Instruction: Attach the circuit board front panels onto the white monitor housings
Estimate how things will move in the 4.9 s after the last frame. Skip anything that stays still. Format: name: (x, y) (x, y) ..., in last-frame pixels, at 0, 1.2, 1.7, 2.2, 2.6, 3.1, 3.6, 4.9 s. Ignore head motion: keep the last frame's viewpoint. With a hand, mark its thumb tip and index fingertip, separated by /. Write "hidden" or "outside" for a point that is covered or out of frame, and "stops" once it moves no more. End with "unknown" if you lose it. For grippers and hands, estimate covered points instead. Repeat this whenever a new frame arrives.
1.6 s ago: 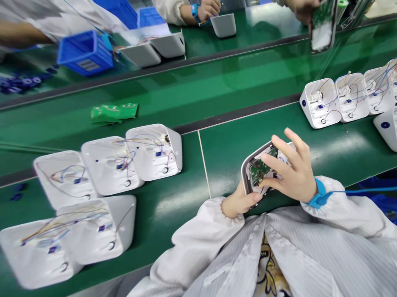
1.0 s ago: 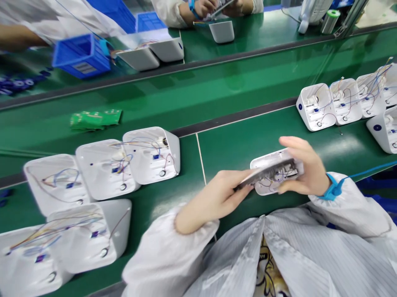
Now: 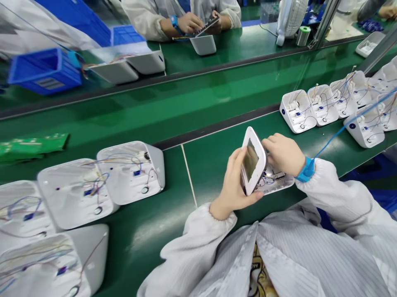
white front panel with screen and circuit board: (253, 160) (248, 159) (249, 159) (250, 159) (251, 159) (255, 162) (257, 162) (275, 175)
left hand: (263, 195)/(246, 149) (247, 191)/(253, 156) (247, 191)/(254, 160) unknown
right hand: (259, 153)/(262, 153) (257, 159)/(257, 162) (256, 159)/(259, 163) (255, 166)/(259, 161) (253, 181)/(258, 160) (264, 171)/(258, 172) (263, 173)/(259, 175) (289, 150)/(284, 155)

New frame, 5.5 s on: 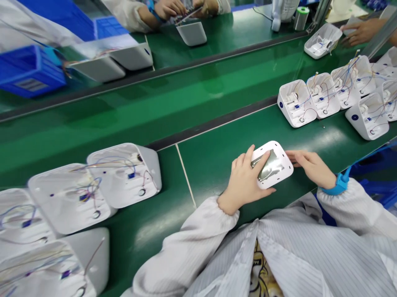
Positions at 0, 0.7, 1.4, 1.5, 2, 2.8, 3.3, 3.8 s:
white front panel with screen and circuit board: (270, 165) (245, 165) (254, 158) (254, 159) (261, 155) (264, 165) stops
white monitor housing: (273, 180) (237, 176) (242, 168) (242, 170) (249, 175) (250, 174) (250, 184) (243, 186)
left hand: (275, 190)/(269, 152) (232, 131)/(223, 120) (235, 136)/(236, 135) (236, 135)/(236, 135) (268, 180)/(251, 139) (271, 189)/(262, 154) (271, 186)/(262, 153) (269, 185)/(262, 154)
right hand: (288, 155)/(280, 156) (257, 163)/(247, 145) (252, 133)/(255, 137) (252, 133)/(255, 138) (273, 153)/(285, 165) (255, 191)/(237, 165) (256, 186)/(240, 163) (256, 182)/(241, 159)

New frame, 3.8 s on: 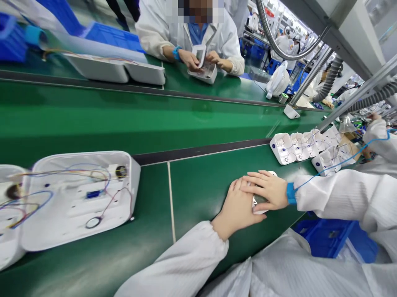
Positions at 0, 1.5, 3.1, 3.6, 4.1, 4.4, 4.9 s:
white front panel with screen and circuit board: (261, 194) (276, 196) (269, 184) (313, 156) (242, 116) (113, 105) (113, 105)
white monitor housing: (260, 205) (277, 185) (277, 174) (290, 168) (237, 126) (112, 125) (112, 125)
left hand: (263, 215)/(258, 184) (257, 210)/(243, 175) unknown
right hand: (253, 211)/(241, 187) (267, 207)/(273, 180) (257, 197)/(254, 164) (267, 151)/(261, 158) (231, 117)/(233, 121) (218, 144)/(222, 139) (210, 166)/(210, 160)

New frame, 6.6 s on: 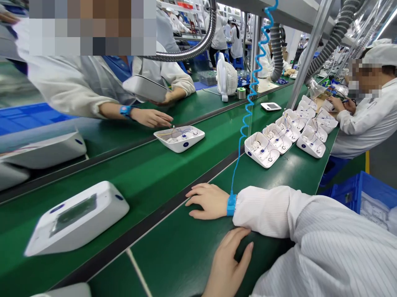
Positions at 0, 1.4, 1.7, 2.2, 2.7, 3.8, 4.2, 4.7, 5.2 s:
white monitor housing: (262, 149) (262, 149) (262, 149) (262, 149) (237, 215) (230, 236) (224, 243) stops
white front panel with screen and circuit board: (270, 106) (270, 106) (270, 106) (270, 106) (270, 106) (245, 121) (234, 112) (231, 152) (218, 286)
left hand: (250, 242)/(252, 234) (244, 236)/(248, 231) (238, 227)/(240, 222) (229, 230)/(233, 225) (224, 228)/(220, 213) (215, 226)/(215, 217) (213, 225)/(210, 215) outside outside/(237, 261)
right hand: (189, 214)/(186, 207) (191, 210)/(188, 207) (194, 208)/(189, 206) (260, 175)/(259, 160) (234, 221)/(221, 213) (232, 137)/(237, 132) (234, 126)/(233, 118) (236, 151)/(231, 138) (231, 277)/(202, 247)

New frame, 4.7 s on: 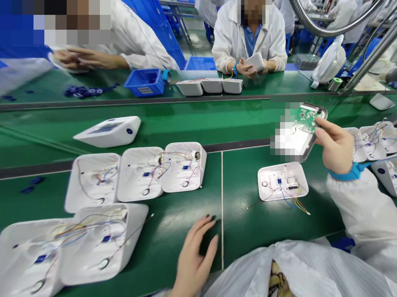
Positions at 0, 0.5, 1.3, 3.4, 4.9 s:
white front panel with screen and circuit board: (300, 132) (273, 196) (252, 173) hidden (255, 176)
left hand: (214, 237)/(215, 224) (252, 199)/(271, 201) (256, 184)/(261, 165) unknown
right hand: (314, 130)/(315, 118) (278, 199)/(267, 172) (295, 181)/(288, 177) (270, 178)/(273, 173) (257, 221)/(257, 220)

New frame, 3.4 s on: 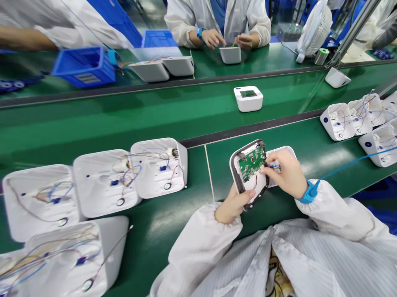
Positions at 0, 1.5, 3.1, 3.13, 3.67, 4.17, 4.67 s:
white front panel with screen and circuit board: hidden (245, 166) (243, 173) (243, 173) (241, 172) (243, 172) (251, 176)
right hand: (260, 168)/(263, 162) (252, 211)/(252, 210) (251, 189)/(251, 194) (251, 189)/(251, 194) (249, 184)/(251, 190) (250, 182)/(251, 183) (249, 181)/(244, 167)

